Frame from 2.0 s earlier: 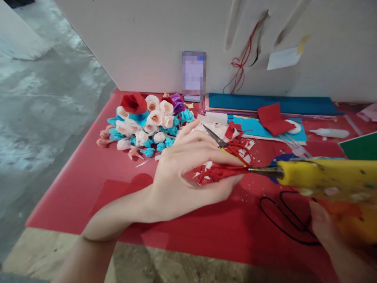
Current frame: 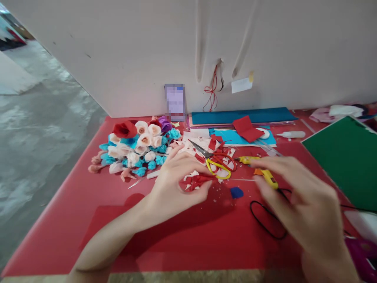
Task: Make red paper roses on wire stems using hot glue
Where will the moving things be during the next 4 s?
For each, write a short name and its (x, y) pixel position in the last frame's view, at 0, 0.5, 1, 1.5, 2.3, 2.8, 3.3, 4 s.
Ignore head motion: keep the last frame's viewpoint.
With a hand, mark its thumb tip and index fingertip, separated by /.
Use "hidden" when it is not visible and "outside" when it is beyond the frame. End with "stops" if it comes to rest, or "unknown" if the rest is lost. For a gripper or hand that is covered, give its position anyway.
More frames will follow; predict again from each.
red paper rose on a wire stem: (200, 180) (208, 195) (212, 200) (212, 200) (212, 200) (211, 200) (214, 207) (212, 209)
left hand: (207, 180)/(210, 178) (216, 196)/(220, 196) (218, 200)/(222, 200) (219, 200)/(221, 200) (221, 202)/(221, 200) (224, 201)/(219, 197) (228, 211)/(226, 201) (224, 210)/(224, 207)
right hand: (257, 174)/(252, 164) (240, 193)/(236, 193) (236, 196)/(233, 200) (235, 198)/(229, 200) (233, 206)/(223, 206) (263, 226)/(228, 206) (266, 239)/(230, 215) (255, 221)/(231, 211)

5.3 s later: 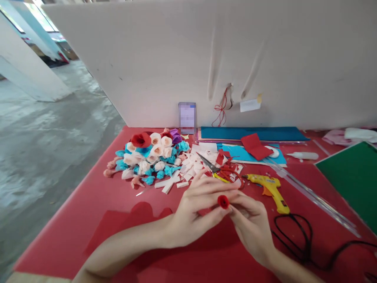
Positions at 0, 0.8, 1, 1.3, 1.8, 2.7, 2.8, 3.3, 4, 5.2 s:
red paper rose on a wire stem: (223, 202) (223, 198) (226, 203) (224, 197) (244, 180) hidden hidden hidden (226, 203) (231, 210)
red paper petal: hidden hidden hidden hidden hidden (183, 215) (182, 214) (182, 213) (201, 206) (224, 203)
left hand: (231, 209)/(245, 195) (225, 199)/(238, 192) (225, 202)/(235, 190) (222, 196)/(237, 191) (196, 186)/(203, 192) (183, 219)/(185, 219) (183, 218)/(185, 220) (181, 219)/(183, 224) (201, 201)/(202, 200) (223, 205)/(244, 206)
right hand: (220, 207)/(217, 202) (217, 198)/(210, 196) (218, 198)/(212, 201) (218, 195)/(212, 199) (235, 189)/(232, 190) (224, 198)/(220, 200) (223, 198)/(220, 200) (221, 198)/(218, 201) (226, 207)/(225, 209) (227, 207)/(227, 210)

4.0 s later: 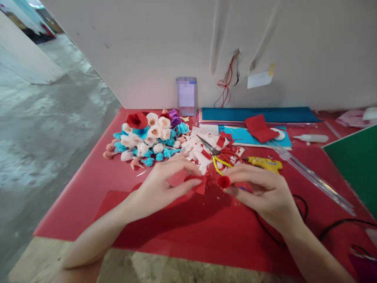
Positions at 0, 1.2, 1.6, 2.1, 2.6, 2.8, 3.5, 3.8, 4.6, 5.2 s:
red paper rose on a wire stem: (224, 182) (230, 188) (226, 190) (216, 190) (215, 187) (224, 185) (225, 178) (225, 178) (221, 173) (217, 177)
red paper petal: (197, 185) (222, 181) (227, 182) (219, 187) (222, 185) (232, 182) (233, 173) (233, 173) (226, 170) hidden
left hand: (198, 180)/(199, 179) (220, 183)/(244, 184) (226, 194)/(245, 184) (229, 192)/(239, 190) (230, 192)/(239, 189) (232, 195)/(243, 179) (218, 178)/(228, 181) (219, 179)/(228, 182) (211, 178)/(225, 179) (216, 182)/(222, 180)
right hand: (224, 185)/(222, 188) (225, 186)/(225, 188) (226, 185)/(228, 190) (226, 187)/(220, 189) (222, 191)/(220, 187) (224, 189)/(225, 185) (226, 185)/(228, 185) (228, 185)/(228, 183) (226, 185)/(231, 182) (228, 185)/(227, 183)

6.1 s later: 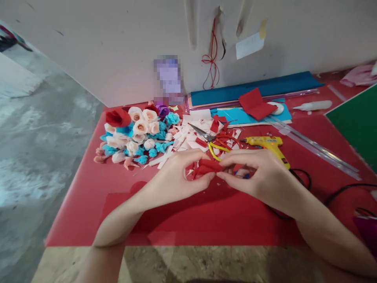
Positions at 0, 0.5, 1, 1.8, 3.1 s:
red paper rose on a wire stem: (207, 168) (207, 169) (207, 169) (207, 169) (202, 160)
left hand: (209, 173)/(215, 171) (208, 173)/(210, 173) (209, 174)/(212, 175) (209, 174)/(211, 178) (203, 162)/(205, 165)
right hand: (219, 174)/(220, 176) (218, 175)/(220, 177) (218, 175)/(220, 179) (217, 177)/(218, 180) (290, 137)/(286, 131)

